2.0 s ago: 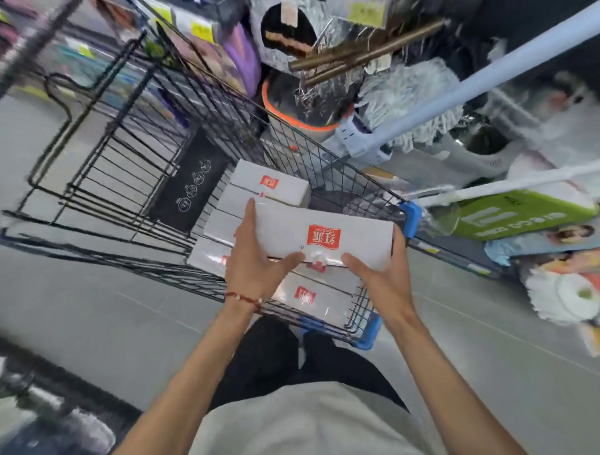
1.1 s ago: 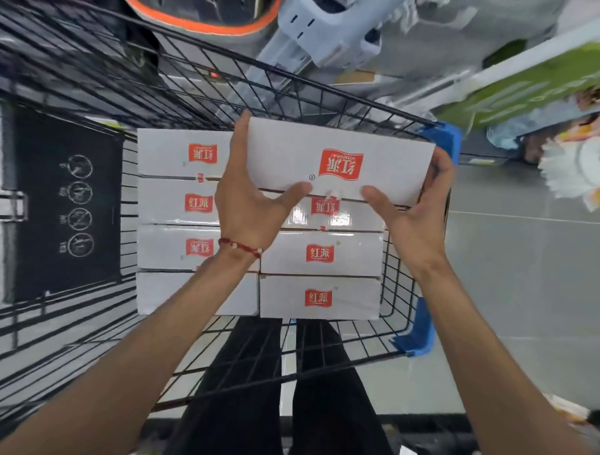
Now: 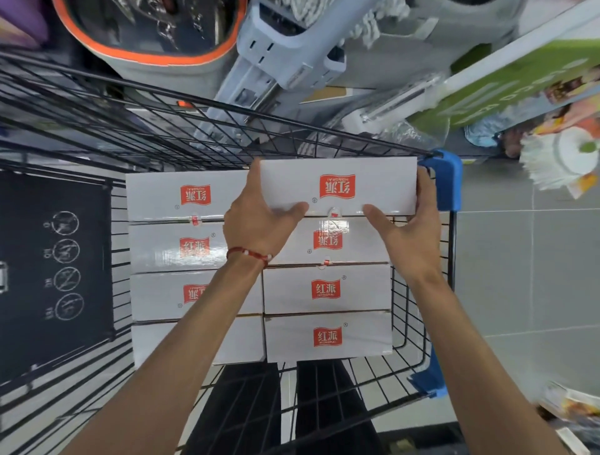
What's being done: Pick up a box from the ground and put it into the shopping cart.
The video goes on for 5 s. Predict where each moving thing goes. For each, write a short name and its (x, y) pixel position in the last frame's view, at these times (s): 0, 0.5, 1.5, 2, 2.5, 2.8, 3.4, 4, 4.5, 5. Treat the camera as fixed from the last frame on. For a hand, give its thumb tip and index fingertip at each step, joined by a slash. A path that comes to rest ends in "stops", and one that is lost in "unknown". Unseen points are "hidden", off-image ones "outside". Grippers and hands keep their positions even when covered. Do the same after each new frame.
white and orange snack box: (337, 186) (326, 190) (306, 175) (306, 175) (306, 175) (306, 175) hidden hidden hidden hidden
left hand: (309, 200)/(258, 158) (296, 219)/(270, 183) (278, 229)/(255, 191) (422, 414)/(412, 358) outside outside outside outside outside outside
right hand: (365, 205)/(412, 165) (362, 199)/(388, 173) (353, 243)/(361, 220) outside/(488, 442) outside outside outside outside outside outside

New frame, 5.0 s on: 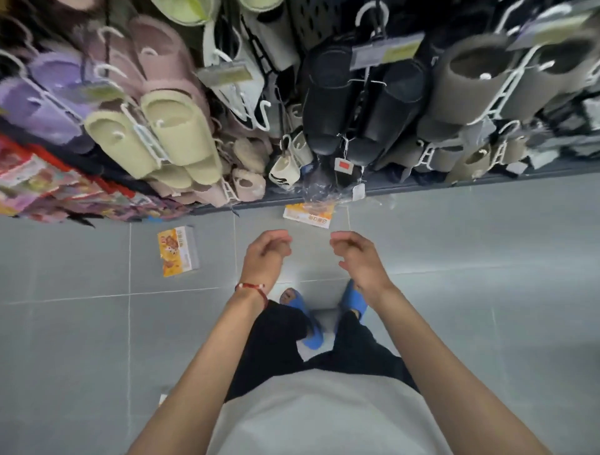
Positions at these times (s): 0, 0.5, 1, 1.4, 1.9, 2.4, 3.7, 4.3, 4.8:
white and orange snack box: (309, 213) (309, 213) (309, 213) (309, 213) (310, 210) (309, 223) (311, 267) (326, 312) (431, 367)
left hand: (283, 249)/(291, 238) (282, 246)/(288, 242) (296, 240)/(299, 239) (300, 228)/(301, 227) (292, 211)/(284, 205) (292, 225)/(288, 222) (296, 253)/(292, 247) (311, 278)/(312, 258) (462, 322)/(441, 283)
right hand: (337, 248)/(328, 238) (331, 256)/(327, 248) (322, 246)/(321, 241) (322, 231)/(328, 227) (322, 219)/(337, 214) (318, 235)/(326, 231) (327, 272)/(333, 274) (369, 335)/(369, 335) (510, 436)/(493, 415)

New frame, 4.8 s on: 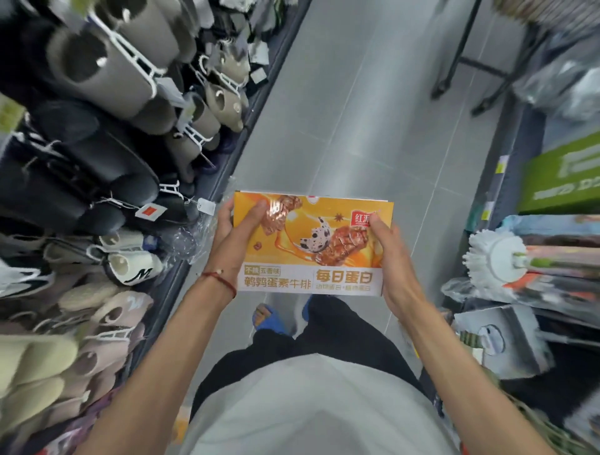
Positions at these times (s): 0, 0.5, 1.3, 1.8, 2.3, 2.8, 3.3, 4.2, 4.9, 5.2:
white and orange snack box: (313, 243) (400, 118) outside outside outside outside outside outside stops
left hand: (267, 204)/(248, 198) (370, 64)/(349, 75) outside outside outside outside outside outside outside outside
right hand: (370, 216)/(363, 217) (461, 84)/(452, 111) outside outside outside outside outside outside outside outside

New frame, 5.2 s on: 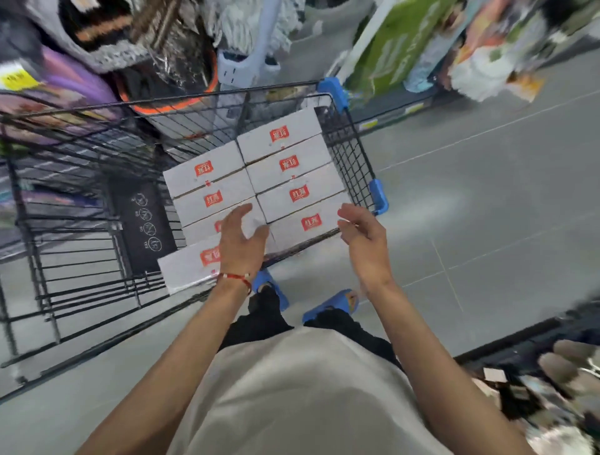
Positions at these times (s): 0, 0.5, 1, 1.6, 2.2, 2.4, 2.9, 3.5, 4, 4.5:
left hand: (262, 226)/(251, 205) (477, 223)/(483, 202) outside outside outside outside outside outside (520, 108)/(517, 107) (504, 103)/(503, 102)
right hand: (343, 227)/(340, 212) (541, 248)/(542, 235) outside outside outside outside outside outside (535, 104)/(533, 103) (528, 95)/(528, 96)

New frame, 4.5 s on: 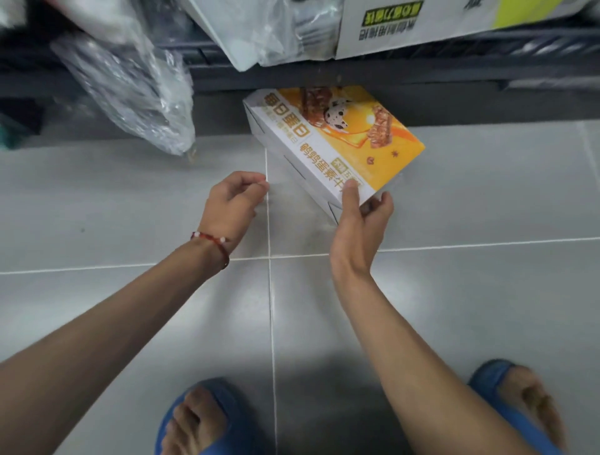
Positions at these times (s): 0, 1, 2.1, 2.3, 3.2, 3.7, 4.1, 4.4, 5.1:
white and orange snack box: (333, 145) (315, 159) hidden hidden hidden hidden hidden hidden hidden
left hand: (264, 185)/(268, 181) (262, 132)/(258, 144) unknown
right hand: (351, 182)/(359, 186) (395, 163)/(389, 163) unknown

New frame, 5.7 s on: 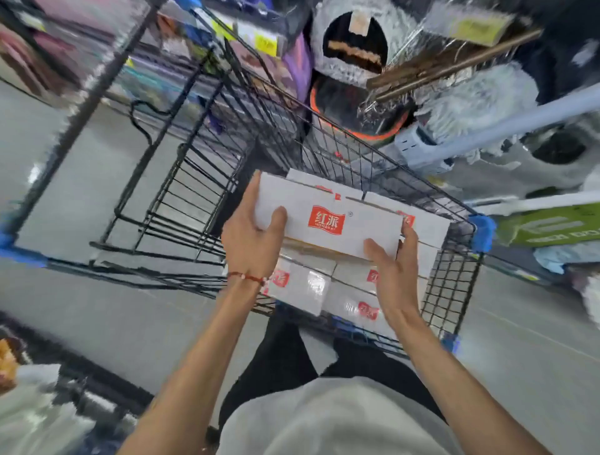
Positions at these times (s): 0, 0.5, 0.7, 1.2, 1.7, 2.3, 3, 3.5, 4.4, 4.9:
white and orange snack box: (326, 220) (299, 235) (294, 242) (291, 240) (292, 241) (292, 241) hidden hidden hidden hidden
left hand: (279, 206)/(255, 172) (265, 220)/(259, 197) (255, 227)/(254, 207) (257, 230)/(255, 211) (278, 246)/(283, 224) outside outside outside outside outside
right hand: (366, 241)/(395, 220) (319, 253)/(355, 238) (309, 253)/(347, 239) (309, 259)/(338, 242) (361, 303)/(364, 289) outside outside outside outside outside

